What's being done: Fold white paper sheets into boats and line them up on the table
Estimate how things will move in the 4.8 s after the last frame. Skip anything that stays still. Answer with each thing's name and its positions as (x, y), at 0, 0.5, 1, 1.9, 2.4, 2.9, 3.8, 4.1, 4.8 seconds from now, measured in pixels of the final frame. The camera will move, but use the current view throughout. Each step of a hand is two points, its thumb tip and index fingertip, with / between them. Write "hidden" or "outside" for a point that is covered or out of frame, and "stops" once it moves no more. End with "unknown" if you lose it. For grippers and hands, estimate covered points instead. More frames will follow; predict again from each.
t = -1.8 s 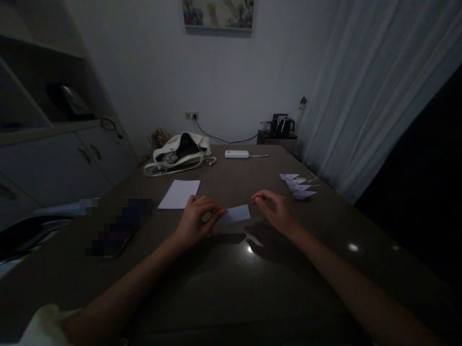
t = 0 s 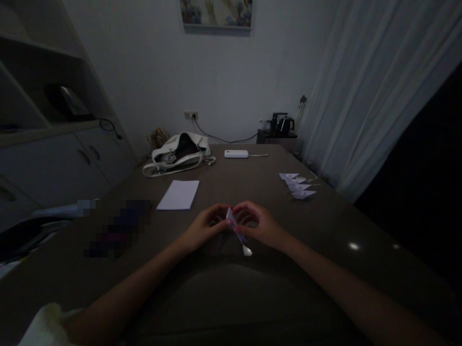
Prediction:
white folded paper sheet: (235, 224) (235, 226) (228, 221) (233, 230) stops
left hand: (232, 220)/(234, 211) (231, 217)/(235, 211) (228, 213)/(227, 207) (225, 224)/(223, 216) (227, 230)/(233, 228) (226, 233)/(232, 233) stops
right hand: (234, 230)/(234, 214) (237, 217)/(235, 216) (241, 210)/(242, 213) (244, 225)/(238, 217) (243, 224)/(233, 221) (243, 226)/(232, 220) (243, 225)/(232, 219) (243, 226)/(232, 219) (235, 223)/(235, 222)

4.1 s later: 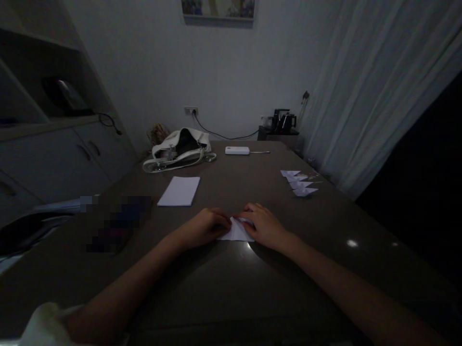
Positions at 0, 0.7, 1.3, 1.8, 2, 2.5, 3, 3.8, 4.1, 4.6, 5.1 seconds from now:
left hand: (227, 229)/(233, 231) (227, 229)/(233, 233) (230, 218)/(233, 218) (232, 214)/(231, 214) (231, 217)/(229, 217) (225, 223)/(222, 223) (224, 235)/(220, 235) (232, 224)/(230, 222) (230, 226)/(232, 222) (234, 229)/(239, 226) (232, 229)/(238, 227)
right hand: (244, 223)/(233, 216) (236, 220)/(236, 219) (234, 223)/(236, 213) (234, 222)/(239, 206) (235, 222)/(240, 208) (235, 223)/(240, 210) (235, 223)/(240, 211) (235, 223)/(241, 207) (240, 216)/(244, 211) (243, 217)/(245, 204) (246, 222)/(240, 222)

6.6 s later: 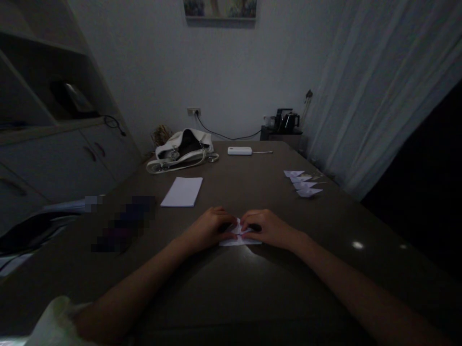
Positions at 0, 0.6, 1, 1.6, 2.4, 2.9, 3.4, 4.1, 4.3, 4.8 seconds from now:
left hand: (238, 237)/(239, 226) (236, 234)/(235, 235) (236, 235)/(236, 238) (236, 236)/(236, 239) (237, 237)/(236, 239) (232, 235)/(241, 237) (235, 237)/(237, 239) stops
right hand: (244, 236)/(242, 233) (249, 223)/(243, 222) (248, 223)/(243, 223) (248, 223)/(243, 221) (249, 223)/(241, 222) (247, 223)/(240, 223) (247, 222)/(240, 222) (243, 227)/(242, 224) stops

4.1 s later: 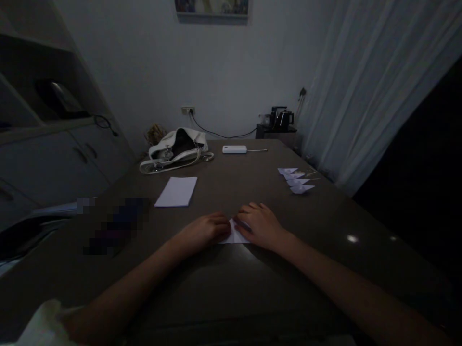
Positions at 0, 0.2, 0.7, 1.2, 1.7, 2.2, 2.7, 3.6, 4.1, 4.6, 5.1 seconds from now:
left hand: (230, 235)/(230, 238) (230, 236)/(229, 239) (230, 235)/(230, 239) (229, 216)/(230, 216) (232, 219)/(230, 219) (223, 226)/(222, 228) (219, 224)/(222, 224) (232, 216)/(232, 215) (233, 231)/(234, 226) (236, 236)/(232, 229) (235, 236)/(232, 229)
right hand: (237, 224)/(237, 222) (237, 224)/(236, 222) (234, 226)/(237, 223) (234, 228)/(235, 221) (234, 229)/(235, 222) (234, 229)/(235, 222) (234, 228)/(235, 222) (234, 228)/(237, 212) (244, 219)/(249, 217) (243, 229)/(241, 230) (243, 235)/(238, 235)

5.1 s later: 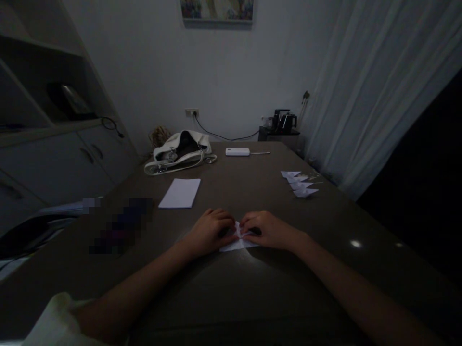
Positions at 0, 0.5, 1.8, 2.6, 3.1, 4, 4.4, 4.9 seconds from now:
left hand: (238, 239)/(235, 232) (238, 239)/(235, 232) (239, 238)/(238, 234) (238, 237)/(238, 232) (239, 237)/(239, 232) (238, 255)/(239, 240) (235, 254)/(238, 240) (231, 249)/(234, 243)
right hand: (246, 238)/(241, 238) (247, 238)/(241, 239) (243, 223)/(244, 223) (254, 232)/(258, 233) (252, 227)/(250, 228) (251, 253)/(245, 238) (249, 248)/(246, 238) (250, 246)/(246, 241)

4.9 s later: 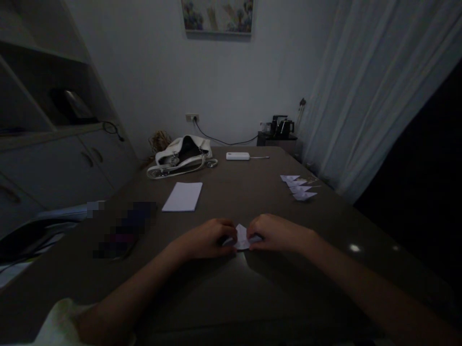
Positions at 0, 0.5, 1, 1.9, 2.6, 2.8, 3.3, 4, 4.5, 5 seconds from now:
right hand: (253, 248)/(249, 243) (250, 242)/(249, 243) (249, 235)/(249, 239) (247, 234)/(247, 236) (259, 234)/(242, 241) (268, 232)/(250, 241) (275, 231)/(262, 240) (268, 231)/(255, 239) (273, 232)/(262, 242) (259, 232)/(252, 231)

